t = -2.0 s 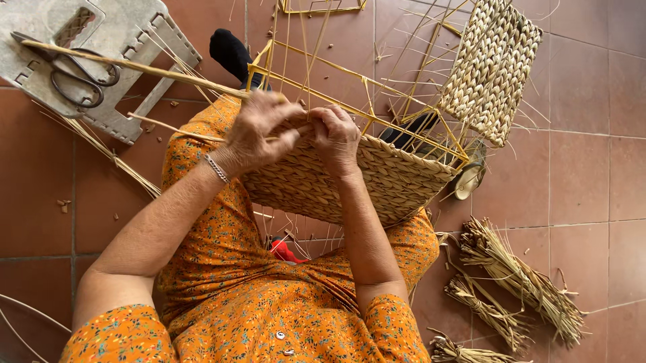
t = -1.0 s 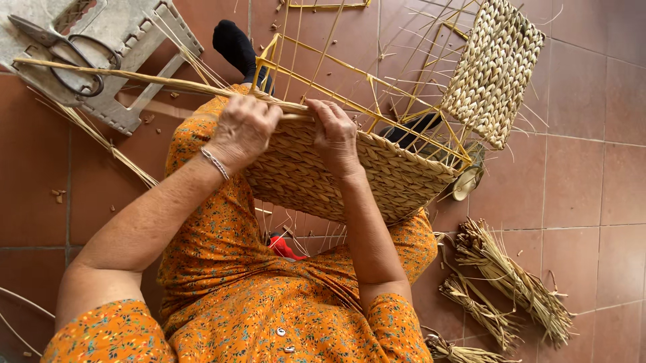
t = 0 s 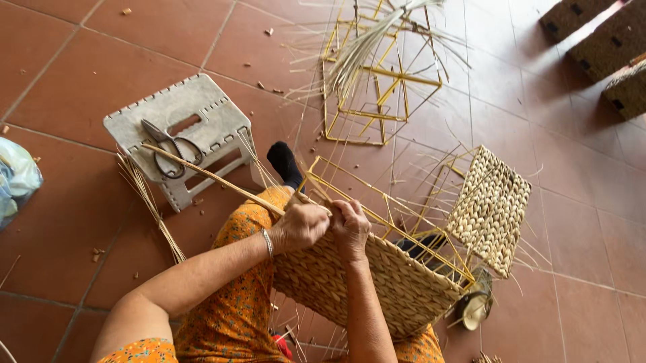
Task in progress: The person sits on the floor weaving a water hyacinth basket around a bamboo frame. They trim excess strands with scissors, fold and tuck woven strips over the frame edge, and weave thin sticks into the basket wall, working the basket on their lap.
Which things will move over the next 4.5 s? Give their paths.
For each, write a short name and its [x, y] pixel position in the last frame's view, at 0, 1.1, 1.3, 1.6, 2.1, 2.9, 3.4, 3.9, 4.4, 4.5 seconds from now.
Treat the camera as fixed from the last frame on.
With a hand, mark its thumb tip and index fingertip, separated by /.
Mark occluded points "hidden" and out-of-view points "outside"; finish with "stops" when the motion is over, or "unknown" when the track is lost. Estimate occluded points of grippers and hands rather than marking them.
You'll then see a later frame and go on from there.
woven water hyacinth basket on yellow frame: [363, 270] [303, 253] [307, 250] [289, 241] [349, 279] [340, 271] [357, 271] [363, 276] stops
long dried water hyacinth strand: hidden hidden outside outside outside [256, 279] [238, 264] [244, 172] [381, 285] [381, 276]
left hand: [326, 221]/[326, 219] [261, 201]/[254, 198] [291, 228]/[287, 215] outside outside/[420, 335] [278, 266]/[286, 259] [252, 254]/[253, 241] [325, 206]/[322, 203] [347, 226]/[344, 219] [346, 225]/[343, 218]
right hand: [334, 207]/[335, 205] outside outside outside outside [238, 285]/[248, 289] [301, 309]/[306, 308] [346, 227]/[352, 217] [348, 239]/[350, 236] [349, 237]/[351, 235]

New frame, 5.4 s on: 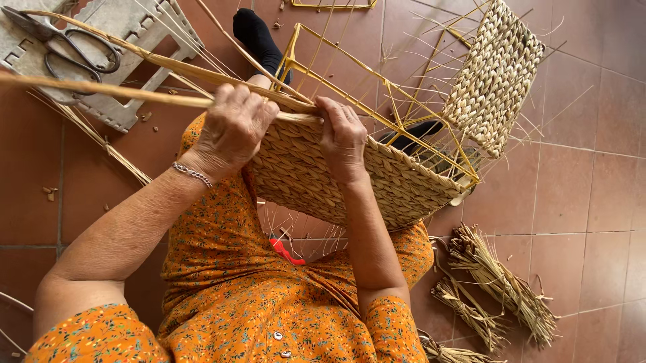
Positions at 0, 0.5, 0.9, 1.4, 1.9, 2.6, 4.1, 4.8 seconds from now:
long dried water hyacinth strand: [187, 69] [165, 63] [153, 68] [135, 15] [138, 50] [135, 14] [124, 80] [215, 76]
left hand: [268, 111]/[272, 106] [306, 103]/[305, 96] [304, 96]/[300, 98] [266, 90]/[273, 64] [266, 90]/[259, 78] [270, 86]/[270, 79] [270, 86]/[275, 55] [244, 130]/[238, 117]
right hand: [322, 111]/[320, 98] [322, 106]/[324, 103] [320, 101]/[322, 97] [311, 107]/[311, 102] [316, 97]/[331, 87] [301, 106]/[306, 97] [301, 94]/[303, 90] [298, 85]/[293, 74]

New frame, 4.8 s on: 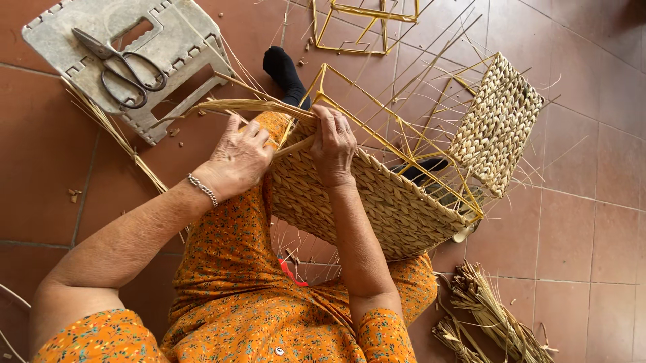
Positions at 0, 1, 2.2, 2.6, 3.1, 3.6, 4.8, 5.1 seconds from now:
long dried water hyacinth strand: [247, 105] [260, 134] [272, 130] [276, 123] [250, 124] [241, 129] [246, 136] [244, 137]
left hand: [266, 154]/[262, 143] [307, 100]/[321, 92] [305, 93]/[315, 89] [300, 86]/[304, 85] [229, 23]/[244, 33] [269, 115]/[262, 96] [324, 152]/[323, 132] [301, 143]/[297, 132]
right hand: [319, 118]/[316, 109] [305, 120]/[317, 108] [322, 124]/[327, 119] [329, 119]/[333, 108] [330, 119]/[331, 112] [317, 107]/[319, 104] [335, 111]/[320, 121] [329, 119]/[333, 117]

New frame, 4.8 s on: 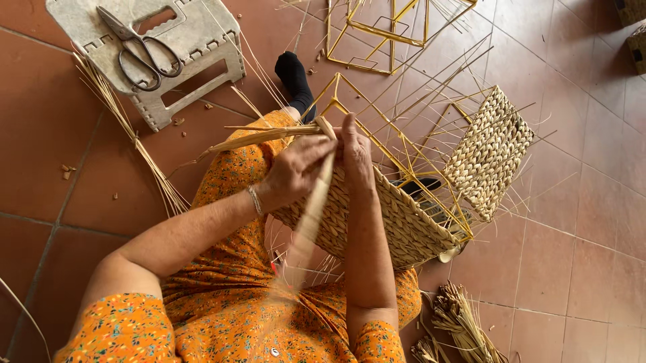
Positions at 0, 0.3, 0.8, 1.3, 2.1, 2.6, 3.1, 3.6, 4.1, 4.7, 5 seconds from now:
woven water hyacinth basket on yellow frame: [363, 200] [364, 200] [361, 196] [366, 199] [359, 180] [369, 190] [360, 193] [368, 200] stops
long dried water hyacinth strand: [257, 136] [255, 137] [241, 61] [270, 254] [294, 222] [290, 222] [270, 223] [227, 226] stops
tied bundle of thin bamboo sticks: [138, 143] [138, 143] [138, 143] [138, 143] [138, 143] [133, 130] [78, 123] [104, 101] [85, 99] [6, 126] [77, 183]
thin bamboo strip: hidden hidden hidden hidden hidden hidden [103, 129] [137, 121] [132, 140] [219, 111] [236, 122]
left hand: [327, 161]/[329, 141] [304, 150]/[301, 140] [314, 121]/[316, 117] [325, 123]/[322, 103] [187, 119]/[193, 118] [154, 155]/[136, 152] [109, 146]/[109, 149] [130, 154]/[131, 156] [92, 156]/[118, 151] [31, 154]/[32, 158] [101, 169]/[94, 161]
right hand: [341, 124]/[325, 131] [333, 131]/[338, 129] [336, 131]/[341, 135] [344, 116]/[333, 121] [334, 104]/[340, 101] [341, 110]/[344, 106] [324, 108]/[327, 108] [188, 154]/[175, 125] [164, 176]/[157, 168] [207, 141]/[206, 142] [225, 151]/[227, 140]

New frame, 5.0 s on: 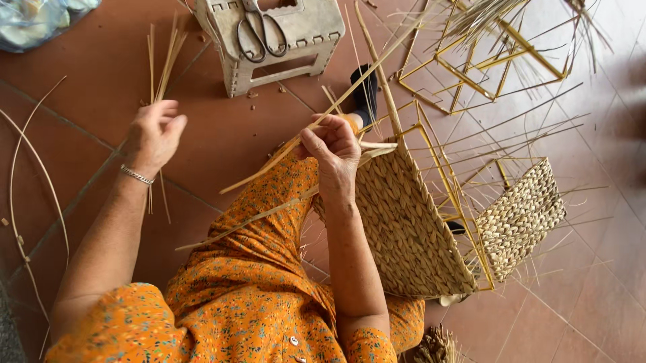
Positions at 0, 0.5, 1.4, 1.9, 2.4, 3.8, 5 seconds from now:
thin bamboo strip: [328, 111] [309, 167] [303, 188] [325, 210] [333, 212] [345, 247] [437, 292]
left hand: [181, 111]/[177, 102] [326, 132]/[324, 128] [355, 230]/[364, 220] [382, 235]/[384, 231] [397, 251]/[411, 250] [378, 311]/[399, 321] [371, 289]/[375, 278]
right hand: [309, 134]/[313, 124] [297, 183]/[296, 178] [376, 230]/[378, 227] [405, 239]/[405, 234] [399, 242]/[394, 239] [460, 352]/[448, 347] [561, 307]/[549, 303]

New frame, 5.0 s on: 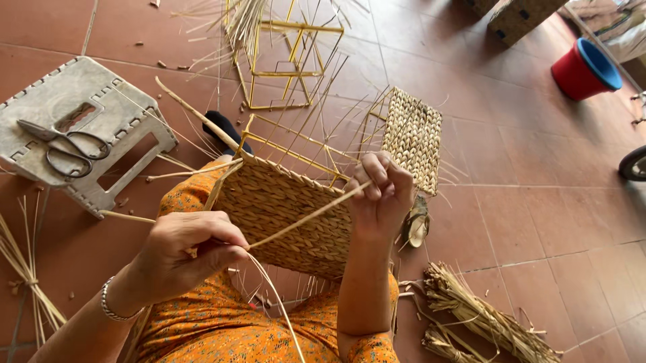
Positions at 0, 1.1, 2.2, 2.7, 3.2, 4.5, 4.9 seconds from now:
long dried water hyacinth strand: [215, 192] [215, 192] [215, 192] [215, 192] [215, 192] [142, 201] [115, 218]
thin bamboo strip: [303, 220] [276, 186] [249, 174] [244, 171] [183, 208] [225, 135] [242, 153]
long split-off bamboo sliver: [281, 308] [302, 282] [245, 287] outside [44, 227] stops
left hand: [244, 253]/[241, 244] [249, 201]/[237, 199] [187, 195]/[188, 196] [28, 283]/[24, 280] [203, 219]/[210, 203] [244, 177]/[242, 167] [240, 158]/[240, 156]
right hand: [395, 166]/[387, 170] [315, 161]/[304, 161] [318, 145]/[311, 147] [296, 150]/[286, 150] [247, 176]/[236, 180] [262, 124]/[261, 125] [246, 144]/[250, 146]

